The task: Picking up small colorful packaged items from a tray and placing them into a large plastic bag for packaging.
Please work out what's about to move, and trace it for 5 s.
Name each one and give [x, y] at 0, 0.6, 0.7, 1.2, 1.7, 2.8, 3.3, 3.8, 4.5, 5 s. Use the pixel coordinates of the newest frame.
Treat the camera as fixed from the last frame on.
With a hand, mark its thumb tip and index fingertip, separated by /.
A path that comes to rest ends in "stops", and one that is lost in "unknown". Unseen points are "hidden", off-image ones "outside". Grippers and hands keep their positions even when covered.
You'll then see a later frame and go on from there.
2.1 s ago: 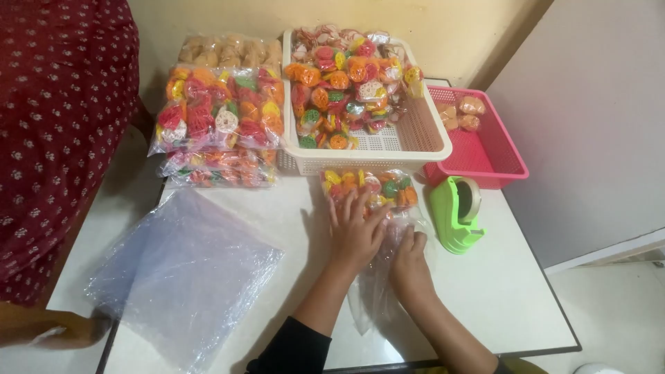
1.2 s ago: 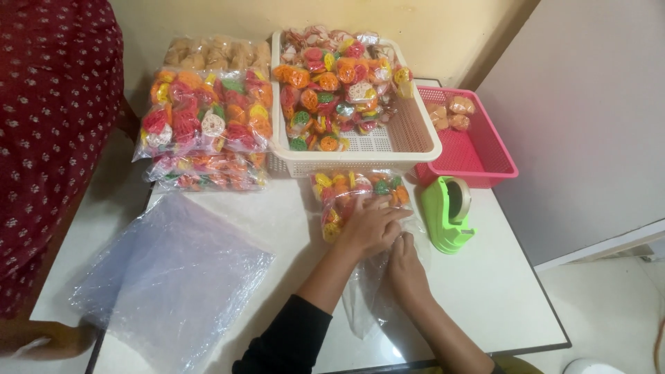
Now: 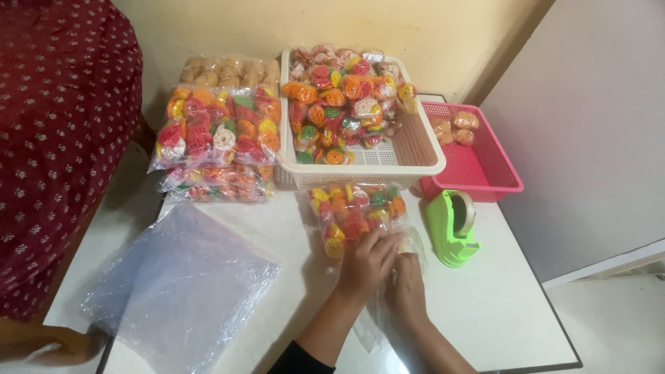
left hand: [397, 245]/[401, 230] [309, 224]/[309, 215] [317, 230]/[319, 221] [348, 249]/[344, 230] [350, 248]/[362, 226] [363, 242]/[378, 223] [367, 242]/[375, 229] [369, 239]/[376, 231] [360, 243]/[368, 216] [367, 242]/[378, 229]
right hand: [403, 258]/[391, 272] [356, 270]/[363, 250] [348, 260]/[374, 243] [343, 257]/[364, 236] [360, 241]/[374, 230] [374, 237]/[368, 228] [371, 275]/[373, 257] [383, 274]/[393, 254] [372, 251]/[392, 247] [374, 251]/[380, 250]

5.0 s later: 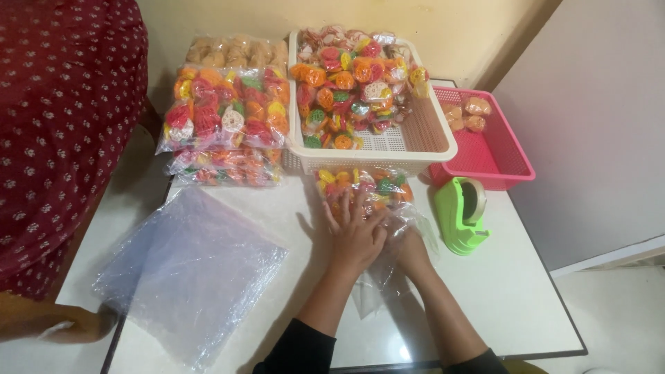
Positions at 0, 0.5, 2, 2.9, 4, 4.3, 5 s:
large clear plastic bag of colorful packets: [370, 215] [370, 217] [370, 213] [368, 210] [368, 213] [365, 213] [347, 204]
left hand: [377, 227]/[388, 215] [377, 225]/[385, 216] [378, 223]/[389, 206] [390, 221]/[400, 204] [390, 220]/[400, 201] [390, 221]/[399, 202] [392, 223]/[389, 196]
right hand: [383, 237]/[389, 236] [370, 255]/[372, 240] [398, 213]/[380, 218] [391, 232]/[390, 222] [386, 271]/[380, 243] [421, 276]/[404, 282] [327, 115]/[333, 124]

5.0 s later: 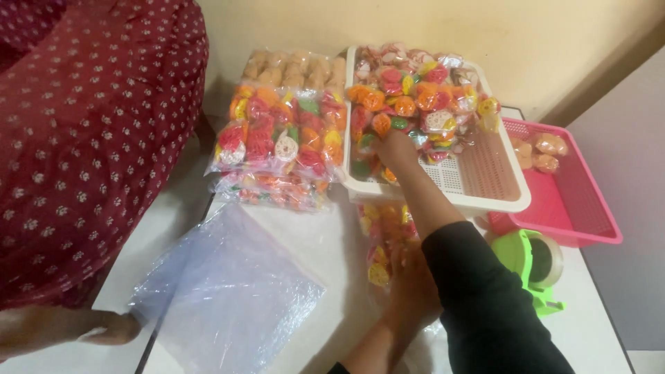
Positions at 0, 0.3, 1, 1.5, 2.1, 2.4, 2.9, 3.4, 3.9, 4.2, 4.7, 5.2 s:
large clear plastic bag of colorful packets: [393, 247] [392, 243] [413, 260] [413, 262] [416, 261] [415, 262] [427, 270] [423, 265] [434, 274] [441, 282] [442, 278] [433, 274]
small packet of green and orange snacks: [369, 145] [369, 148] [532, 348] [462, 303] [466, 289] [468, 287] [472, 284] [475, 281] [509, 309] [539, 338] [524, 317] [502, 300]
left hand: [443, 278]/[442, 246] [447, 276]/[449, 255] [435, 276]/[451, 256] [437, 278]/[457, 259] [444, 280]/[457, 259] [467, 291]/[469, 275] [491, 303]/[485, 297] [482, 318]/[480, 310] [484, 328]/[485, 321] [420, 281]/[407, 252] [432, 293]/[432, 269] [461, 328]/[456, 325]
right hand: [379, 144]/[384, 153] [379, 149]/[389, 137] [540, 330]/[524, 314] [462, 306]/[474, 299] [460, 306]/[464, 303] [464, 301]/[474, 300] [477, 306]/[472, 288] [465, 300]/[468, 279] [490, 306]/[480, 277] [515, 317]/[490, 280] [524, 300]/[483, 275] [519, 295]/[489, 272]

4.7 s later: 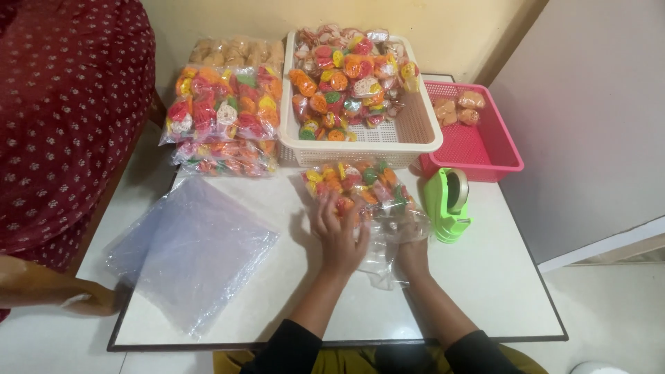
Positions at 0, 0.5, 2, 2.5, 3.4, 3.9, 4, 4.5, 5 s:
large clear plastic bag of colorful packets: [364, 203] [362, 205] [363, 178] [368, 180] [365, 184] [368, 186] [368, 186] [367, 184] [368, 175]
left hand: [365, 222]/[362, 202] [392, 249]/[388, 246] [312, 158]/[314, 158] [323, 164]/[316, 158] [359, 108]/[356, 102] [352, 102]/[349, 98] [351, 104]/[345, 99] [350, 100]/[341, 100] [347, 93]/[330, 90]
right hand: [409, 197]/[391, 193] [417, 203]/[403, 195] [441, 178]/[463, 112] [415, 158]/[427, 146] [427, 172]/[423, 162] [414, 141]/[400, 142] [411, 150]/[399, 148] [419, 159]/[405, 157] [450, 105]/[470, 101]

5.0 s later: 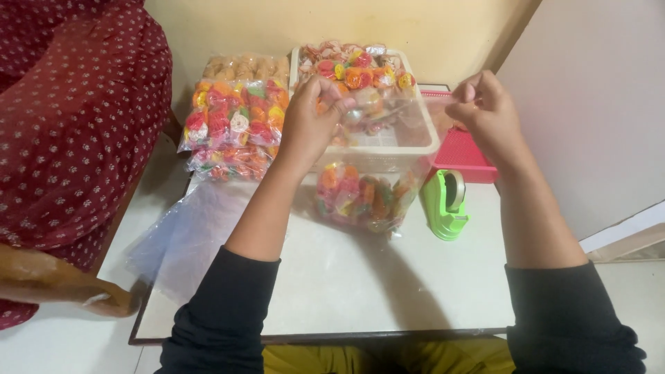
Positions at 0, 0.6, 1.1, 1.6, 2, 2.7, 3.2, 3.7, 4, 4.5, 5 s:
left hand: [353, 98]/[337, 96] [338, 99]/[340, 100] [331, 88]/[336, 83] [325, 83]/[327, 86] [330, 84]/[334, 86] [331, 87]/[337, 89] [332, 85]/[336, 86] [329, 87]/[338, 87] [321, 80]/[331, 80] [312, 74]/[309, 64] [334, 103]/[340, 96]
right hand: [444, 108]/[461, 103] [452, 94]/[459, 109] [462, 101]/[498, 108] [486, 98]/[489, 99] [503, 101]/[482, 101] [522, 70]/[528, 61] [500, 98]/[502, 101] [500, 98]/[483, 86] [572, 70]/[557, 55] [482, 92]/[479, 97] [489, 95]/[485, 94]

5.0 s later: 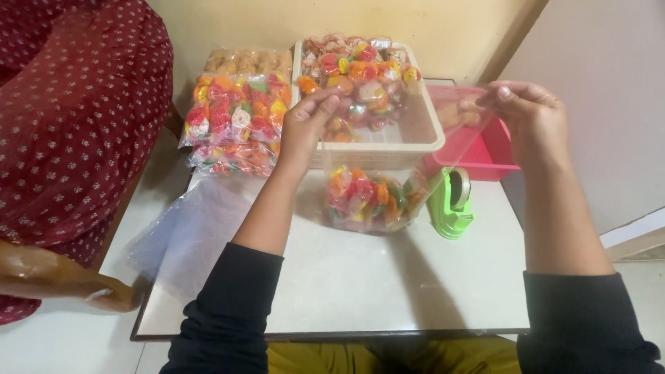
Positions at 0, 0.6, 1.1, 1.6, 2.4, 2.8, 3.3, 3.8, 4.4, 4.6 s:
large clear plastic bag of colorful packets: [378, 168] [387, 173] [375, 180] [385, 206] [389, 201] [390, 202] [387, 196] [389, 195] [390, 184] [389, 173]
left hand: [336, 98]/[343, 91] [345, 136]/[324, 96] [348, 200]/[336, 176] [343, 190]/[351, 177] [377, 177]/[378, 158] [379, 175]/[379, 159] [370, 168]/[363, 155] [371, 167]/[363, 152] [356, 128]/[359, 113] [340, 98]/[348, 89]
right hand: [497, 92]/[492, 91] [482, 151]/[505, 102] [410, 190]/[421, 158] [416, 199]/[415, 184] [414, 191]/[397, 175] [419, 193]/[417, 175] [425, 152]/[427, 129] [429, 99]/[429, 86] [488, 90]/[497, 92] [498, 97]/[516, 99]

